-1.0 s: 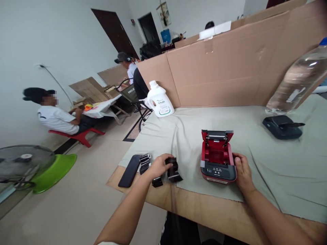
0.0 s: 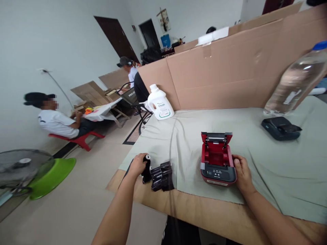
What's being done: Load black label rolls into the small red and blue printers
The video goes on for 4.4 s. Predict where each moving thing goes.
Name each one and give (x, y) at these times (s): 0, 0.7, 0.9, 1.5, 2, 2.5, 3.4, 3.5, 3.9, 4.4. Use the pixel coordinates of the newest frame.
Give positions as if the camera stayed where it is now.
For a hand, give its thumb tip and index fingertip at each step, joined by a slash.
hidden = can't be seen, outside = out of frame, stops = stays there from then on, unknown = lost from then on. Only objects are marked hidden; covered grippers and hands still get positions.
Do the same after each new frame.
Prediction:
black label roll: (146, 167) (225, 161) (225, 162) (224, 164) (223, 164) (224, 165) (223, 172) (222, 171) (223, 172) (226, 176)
left hand: (145, 161)/(148, 154) (218, 161)/(224, 154) (219, 162)/(223, 154) (221, 160)/(223, 155) (209, 157)/(217, 156) (208, 144)/(216, 142) (209, 169)/(213, 160) (209, 169)/(213, 160) (203, 166)/(200, 153) (209, 169)/(205, 152)
right hand: (236, 159)/(232, 156) (236, 159)/(232, 156) (239, 163)/(234, 157) (221, 189)/(221, 170) (223, 189)/(221, 171) (223, 188)/(222, 171) (228, 179)/(226, 164) (227, 178)/(226, 165) (239, 175)/(232, 162) (237, 164)/(231, 155)

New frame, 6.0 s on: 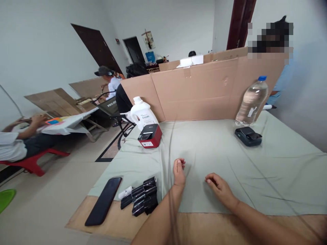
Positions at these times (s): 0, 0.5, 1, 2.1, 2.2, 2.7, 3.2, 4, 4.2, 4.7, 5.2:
small blue label printer: (248, 137) (244, 135) (224, 149) (194, 171) (195, 170) (202, 172) (201, 175) (201, 180) stops
left hand: (179, 159)/(184, 161) (182, 159)/(187, 162) (190, 162)/(192, 164) (199, 175)/(191, 154) (199, 175)/(191, 154) (194, 169)/(194, 159) (193, 172)/(195, 161) (197, 171)/(199, 171) (200, 174)/(201, 170) (202, 178)/(203, 171) (200, 176)/(199, 168)
right hand: (209, 177)/(206, 178) (242, 140)/(251, 133) (222, 155)/(234, 145) (201, 168)/(208, 154) (201, 167)/(208, 154) (203, 170)/(208, 156) (208, 169)/(207, 157) (208, 163)/(205, 167) stops

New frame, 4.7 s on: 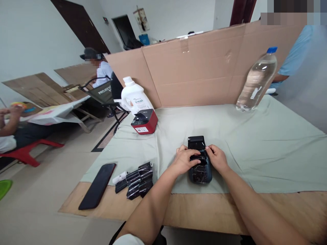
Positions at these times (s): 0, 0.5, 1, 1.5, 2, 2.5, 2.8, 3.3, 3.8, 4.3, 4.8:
black label roll: (133, 183) (133, 183) (133, 183) (133, 183) (133, 183) (133, 183) (133, 183) (132, 183) (174, 170) (201, 164) (200, 164)
black label roll: (200, 161) (198, 159) (197, 157) (194, 156) (193, 170) (101, 201) (112, 193) (113, 199) stops
left hand: (200, 161)/(201, 154) (198, 159)/(197, 151) (196, 156)/(195, 150) (193, 157)/(195, 148) (197, 169)/(195, 159) (112, 193)/(114, 184) (118, 188)/(119, 179) (124, 177)/(128, 167) (170, 168)/(170, 157) (199, 161)/(201, 155) (188, 146)/(186, 141)
right hand: (207, 147)/(206, 153) (206, 146)/(205, 152) (206, 147)/(205, 152) (206, 146)/(205, 152) (206, 148)/(205, 152) (205, 148)/(205, 151) (205, 148)/(205, 151) (206, 149)/(205, 151) (206, 149)/(205, 151) (206, 148)/(205, 151) (208, 146)/(204, 145)

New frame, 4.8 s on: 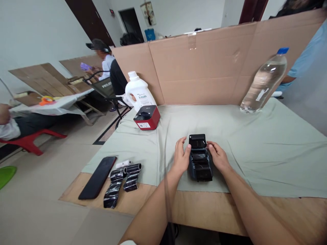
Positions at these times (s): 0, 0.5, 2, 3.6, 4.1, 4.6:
red and black label printer: (147, 118) (147, 118) (147, 118) (144, 119) (146, 117) (174, 126)
small blue label printer: (200, 159) (200, 163) (192, 153) (253, 128) stops
black label roll: (200, 163) (203, 172) (194, 160) hidden hidden hidden
left hand: (189, 144)/(188, 139) (195, 150)/(192, 149) (186, 141)/(182, 136) unknown
right hand: (209, 145)/(205, 144) (204, 149)/(203, 147) (200, 155)/(199, 144) (132, 122)/(142, 112) (132, 123)/(143, 113) (168, 128)/(176, 120)

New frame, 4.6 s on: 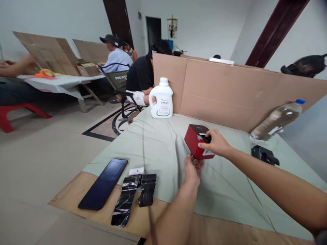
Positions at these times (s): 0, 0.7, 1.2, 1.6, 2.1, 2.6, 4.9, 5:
red and black label printer: (199, 142) (240, 170) (236, 169) (237, 165) (240, 166) (237, 165) (231, 161) (234, 167)
black label roll: hidden (233, 188) (231, 187) (230, 179) (231, 172) (228, 167) (165, 174) (165, 174)
black label roll: (127, 197) (127, 197) (127, 197) (127, 197) (127, 197) (127, 197) (221, 190) (229, 170)
left hand: (193, 154)/(197, 153) (217, 167)/(214, 155) unknown
right hand: (198, 143)/(205, 137) (246, 167)/(243, 154) (241, 167)/(238, 157) (240, 171)/(239, 157) (234, 182)/(230, 175) (235, 163)/(228, 159) (222, 184)/(212, 174) (229, 169)/(225, 161)

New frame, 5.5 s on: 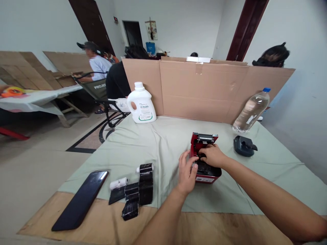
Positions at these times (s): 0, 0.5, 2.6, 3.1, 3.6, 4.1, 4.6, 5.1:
red and black label printer: (205, 163) (205, 162) (205, 160) (166, 128) (155, 126) (158, 126) stops
small blue label printer: (244, 146) (244, 146) (244, 146) (244, 146) (244, 146) (243, 147) (209, 155) (196, 164)
black label roll: (205, 160) (204, 164) (207, 170) hidden hidden hidden hidden hidden
left hand: (195, 164)/(197, 158) (200, 169)/(204, 164) (197, 168)/(190, 151) (174, 163)/(179, 160) (176, 161)/(181, 160) (183, 160)/(184, 160) (194, 159)/(195, 154) (197, 166)/(185, 151)
right hand: (201, 158)/(199, 155) (212, 140)/(206, 138) (213, 169)/(213, 154) (172, 120)/(172, 123) (162, 119)/(162, 124) (233, 141)/(246, 137) (207, 159)/(214, 143) (209, 172)/(205, 163)

